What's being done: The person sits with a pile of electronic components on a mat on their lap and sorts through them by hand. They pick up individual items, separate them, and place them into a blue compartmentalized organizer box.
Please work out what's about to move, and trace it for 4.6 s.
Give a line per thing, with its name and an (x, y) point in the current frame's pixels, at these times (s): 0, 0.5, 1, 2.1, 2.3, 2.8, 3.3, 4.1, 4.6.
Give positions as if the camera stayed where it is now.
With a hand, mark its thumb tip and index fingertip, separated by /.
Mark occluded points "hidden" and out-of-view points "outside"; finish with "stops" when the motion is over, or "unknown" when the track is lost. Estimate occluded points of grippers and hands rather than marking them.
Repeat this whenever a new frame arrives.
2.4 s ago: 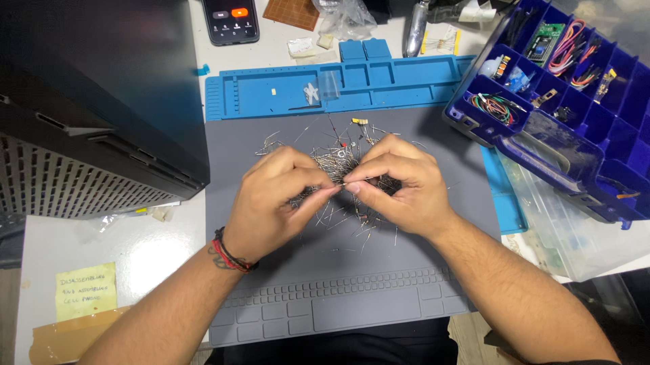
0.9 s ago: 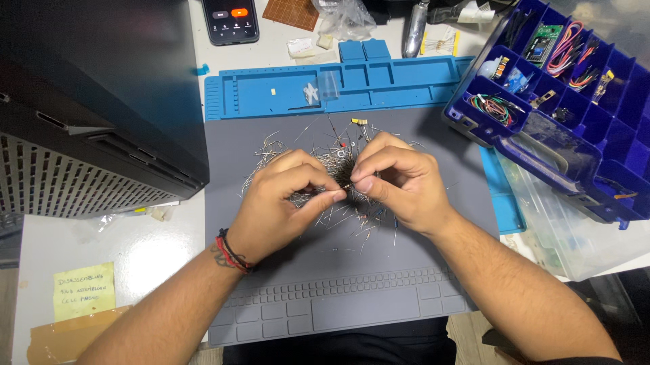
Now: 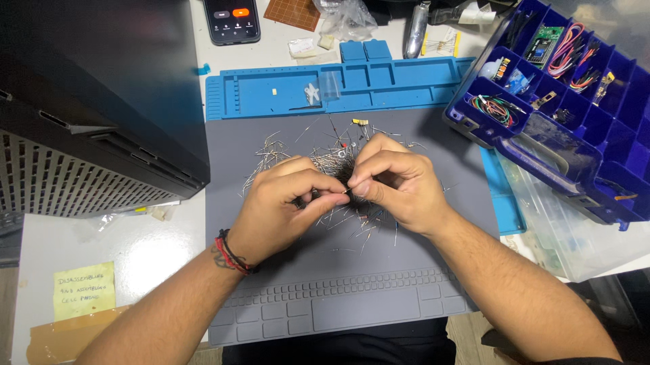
left hand: (342, 200)/(343, 197) (345, 201)/(343, 193) (340, 197)/(336, 191) (311, 165)/(311, 159) (291, 153)/(301, 145) (281, 167)/(298, 164) (302, 208)/(310, 204) (320, 198)/(319, 196) (329, 199)/(329, 195)
right hand: (351, 190)/(354, 189) (354, 185)/(354, 182) outside (526, 175)/(533, 159) (403, 183)/(403, 166) (329, 205)/(328, 198) (323, 226)/(331, 222) (335, 206)/(332, 190) (339, 196)/(342, 192)

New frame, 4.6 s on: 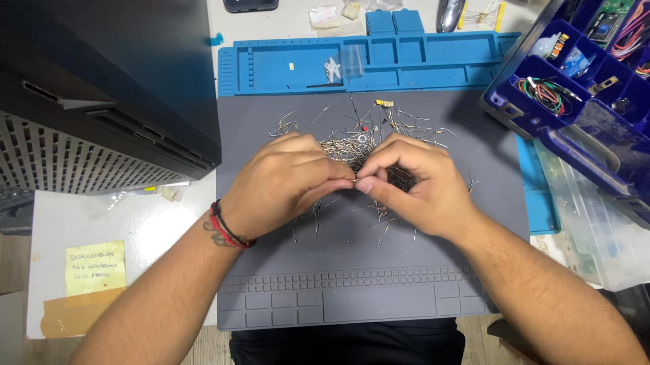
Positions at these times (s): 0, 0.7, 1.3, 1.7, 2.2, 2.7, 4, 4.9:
small wire-lead component: (355, 181) (365, 185) (364, 186) (370, 171) stops
left hand: (349, 189)/(349, 184) (360, 194)/(364, 201) (361, 197)/(362, 206) (358, 184)/(364, 180) (354, 185)/(358, 181) (351, 184)/(354, 182) (352, 184)/(351, 184) (354, 189)/(350, 192)
right hand: (360, 185)/(362, 181) (368, 185)/(371, 183) (368, 188)/(375, 183) (377, 174)/(381, 170) (379, 176)/(383, 170) (381, 173)/(388, 166) (371, 177)/(369, 163) (380, 171)/(381, 171)

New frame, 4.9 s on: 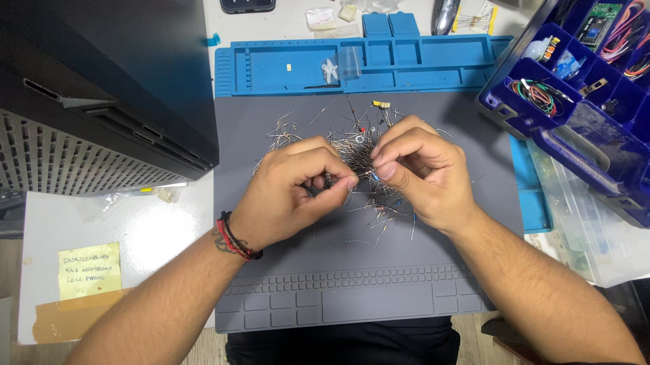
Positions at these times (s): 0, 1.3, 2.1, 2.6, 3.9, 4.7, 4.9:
left hand: (353, 188)/(349, 192) (348, 187)/(345, 192) (346, 184)/(342, 190) (305, 157)/(322, 150) (348, 175)/(345, 173) (353, 180)/(354, 178) (351, 180)/(353, 178)
right hand: (378, 171)/(379, 170) outside outside (364, 181)/(354, 158) (356, 177)/(359, 159) (363, 178)/(370, 173) (366, 181)/(380, 177)

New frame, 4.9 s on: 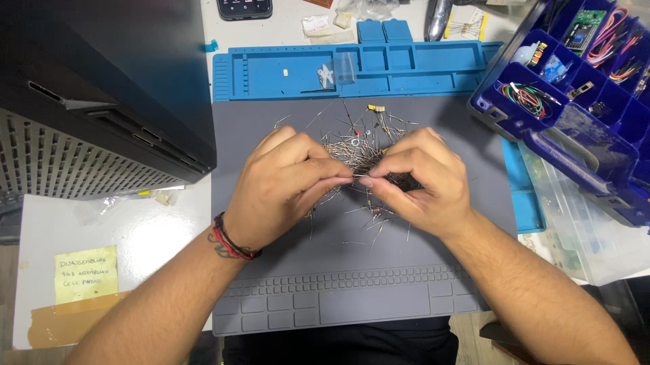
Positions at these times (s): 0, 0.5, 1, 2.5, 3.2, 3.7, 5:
small wire-lead component: (356, 176) (358, 179) (358, 182) (362, 186) (363, 185) (376, 192) hidden
left hand: (346, 181)/(348, 179) (346, 185)/(349, 182) (346, 184)/(349, 184) (354, 194)/(352, 191) (350, 191)/(347, 189) (355, 198)/(352, 182) (338, 165)/(333, 167)
right hand: (361, 182)/(374, 178) (364, 185)/(378, 179) (368, 188)/(379, 187) (367, 187)/(374, 184) (368, 196)/(382, 182) (394, 200)/(404, 197) (597, 96)/(597, 102)

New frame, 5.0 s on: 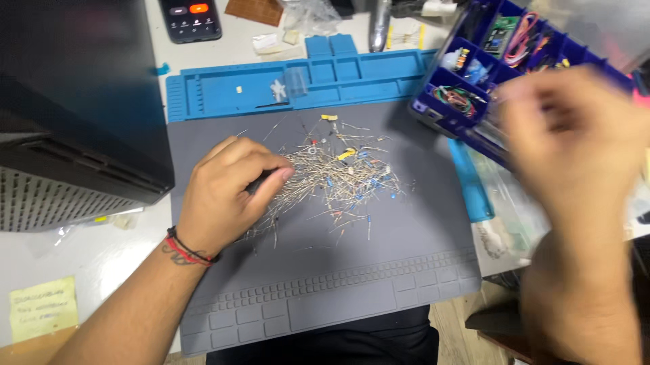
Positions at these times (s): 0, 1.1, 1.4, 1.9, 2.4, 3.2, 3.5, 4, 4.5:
small wire-lead component: hidden hidden (288, 180) (296, 171) (297, 174) (298, 175) stops
left hand: (289, 172)/(286, 175) (299, 189)/(282, 179) (295, 190)/(291, 174) (290, 179)/(289, 176) (291, 181)/(288, 182) (294, 181)/(288, 178) (287, 181)/(290, 178) (285, 181)/(292, 178) (291, 184)/(290, 180)
right hand: (510, 91)/(511, 96) (296, 190)/(307, 188) (299, 184)/(299, 181) (304, 178)/(305, 165) (310, 172)/(310, 173) (305, 178)/(309, 173) (308, 177)/(310, 180) (310, 179)/(314, 178) (311, 178)/(314, 175)

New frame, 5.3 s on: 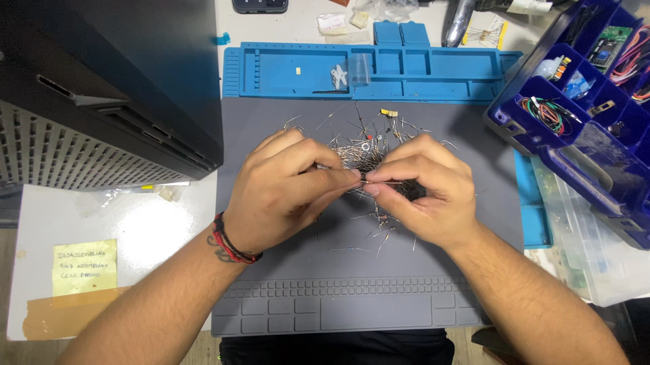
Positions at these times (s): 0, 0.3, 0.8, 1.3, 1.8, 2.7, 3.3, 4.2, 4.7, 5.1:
small wire-lead component: hidden hidden hidden hidden hidden hidden (335, 179) (349, 176) (349, 180) (344, 167)
left hand: (352, 182)/(355, 181) (352, 184)/(356, 182) (354, 187)/(358, 186) (349, 180)/(349, 171) (349, 179)/(349, 160) (285, 151)/(294, 147) (339, 191)/(327, 178) (346, 185)/(353, 174) (345, 189)/(356, 175) (333, 177)/(339, 176)
right hand: (366, 187)/(373, 177) (371, 187)/(378, 182) (373, 190)/(382, 186) outside outside (337, 198)/(333, 176) (343, 186)/(341, 179) (350, 190)/(361, 164) (349, 194)/(360, 160) (355, 178)/(357, 159)

